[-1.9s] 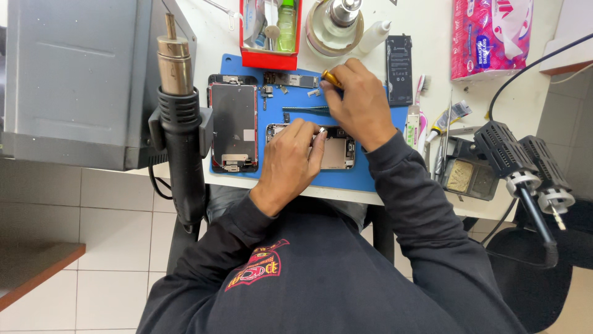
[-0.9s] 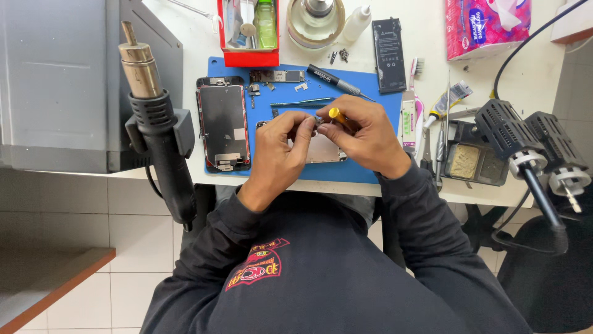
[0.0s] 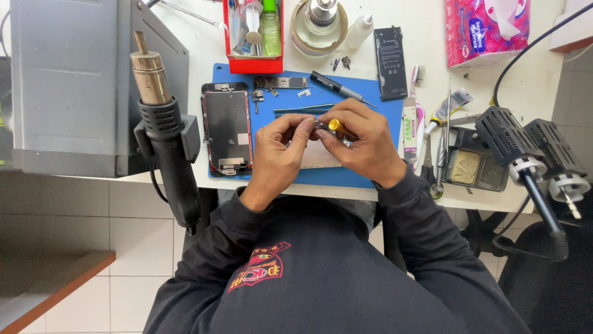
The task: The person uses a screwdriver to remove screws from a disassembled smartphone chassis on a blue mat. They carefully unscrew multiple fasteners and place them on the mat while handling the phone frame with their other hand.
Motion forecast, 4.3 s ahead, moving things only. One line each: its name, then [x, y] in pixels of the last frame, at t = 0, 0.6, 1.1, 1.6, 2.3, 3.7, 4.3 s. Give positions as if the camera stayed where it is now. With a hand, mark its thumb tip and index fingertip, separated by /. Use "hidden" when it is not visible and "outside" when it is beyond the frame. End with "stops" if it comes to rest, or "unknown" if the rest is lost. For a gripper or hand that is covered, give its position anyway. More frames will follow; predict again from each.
gold precision screwdriver: [336, 127] [322, 99] [298, 90] [372, 83] [362, 127] [362, 122] [367, 123]
small metal phone bracket: [320, 125] [309, 102] [301, 96] [294, 90] stops
left hand: [309, 120]/[319, 120] [299, 126]/[302, 122] [307, 136]/[305, 131] [315, 142]/[313, 132] [325, 137]/[318, 134] [322, 131]/[324, 127] [323, 133]/[327, 120]
right hand: [319, 127]/[319, 121] [318, 103]/[318, 98] [300, 97]/[300, 93] [358, 84]/[350, 87] [355, 130]/[349, 134] [354, 126]/[344, 129] [358, 126]/[347, 123]

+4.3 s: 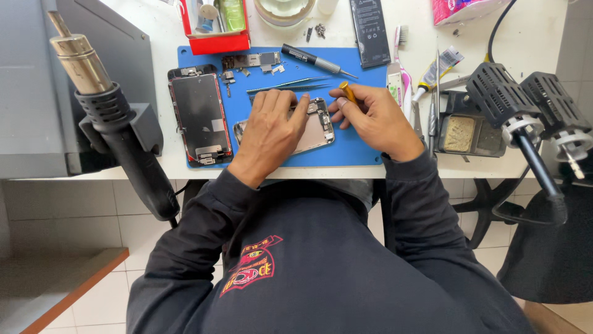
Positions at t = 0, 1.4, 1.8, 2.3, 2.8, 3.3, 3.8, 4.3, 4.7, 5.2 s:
gold precision screwdriver: [350, 96] [349, 94] [380, 69] [361, 79] [364, 85] [364, 85] [357, 90] [358, 97] [360, 104] [361, 103]
open smartphone chassis: [284, 130] [301, 138] [299, 139] [298, 141] [297, 137] stops
left hand: [305, 112]/[307, 97] [302, 113]/[295, 91] [308, 116]/[305, 94] [294, 110]/[293, 118] [288, 114]/[295, 123] [286, 114]/[293, 122] [295, 118]/[297, 108] [304, 123]/[297, 112] [308, 120]/[306, 104] [313, 113]/[311, 105]
right hand: [341, 100]/[329, 98] [339, 98]/[338, 100] [382, 56]/[364, 60] [363, 69]/[356, 66] [375, 73]/[366, 73] [375, 73]/[366, 73] [360, 80]/[355, 80] [349, 91]/[353, 91] [349, 100]/[358, 101] [351, 99]/[359, 102]

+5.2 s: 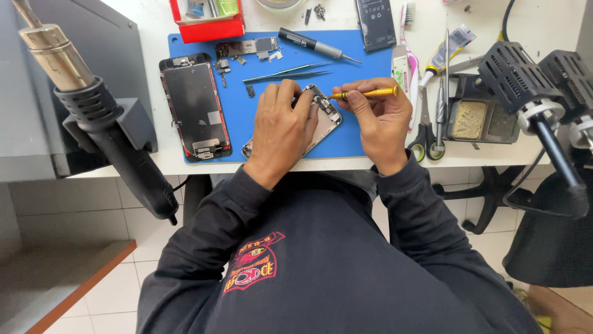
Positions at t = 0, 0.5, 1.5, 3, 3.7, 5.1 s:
gold precision screwdriver: [362, 94] [362, 94] [363, 98] [365, 94] [362, 95] [377, 92]
left hand: [311, 104]/[309, 96] [311, 102]/[311, 97] [310, 106]/[309, 104] [307, 108]/[305, 93] [305, 107]/[304, 78] [312, 108]/[312, 81]
right hand: [351, 90]/[360, 92] [349, 91]/[358, 94] [353, 93]/[361, 96] [359, 87]/[366, 91] [354, 90]/[361, 92] [377, 85]/[381, 87]

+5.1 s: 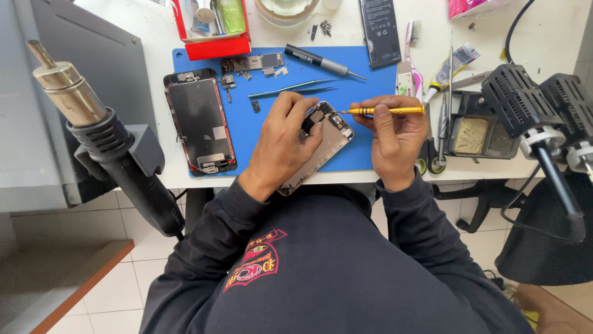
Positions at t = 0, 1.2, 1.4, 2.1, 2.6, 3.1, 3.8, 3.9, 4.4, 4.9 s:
gold precision screwdriver: [383, 110] [388, 117] [384, 114] [374, 111] [372, 111] [360, 113] [346, 113] [346, 111] [351, 108] [355, 108]
left hand: [317, 123]/[318, 97] [322, 129]/[324, 82] [324, 129]/[327, 83] [322, 130]/[330, 88] [323, 130]/[331, 88] [323, 130]/[330, 87] [323, 130]/[328, 86] [323, 130]/[328, 85] [323, 129]/[331, 87] [324, 129]/[333, 94]
right hand: [383, 104]/[386, 105] [390, 113]/[391, 103] [375, 114]/[406, 88] [363, 111]/[405, 84] [361, 114]/[401, 86] [346, 116]/[361, 89] [338, 118]/[332, 100] [331, 119]/[332, 94] [353, 108]/[344, 87] [349, 111]/[346, 85]

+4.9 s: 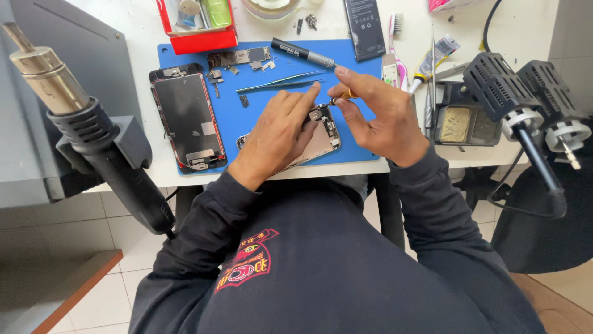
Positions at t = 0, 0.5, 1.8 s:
right hand: [337, 100]/[334, 73] [331, 101]/[332, 71] [337, 97]/[353, 54]

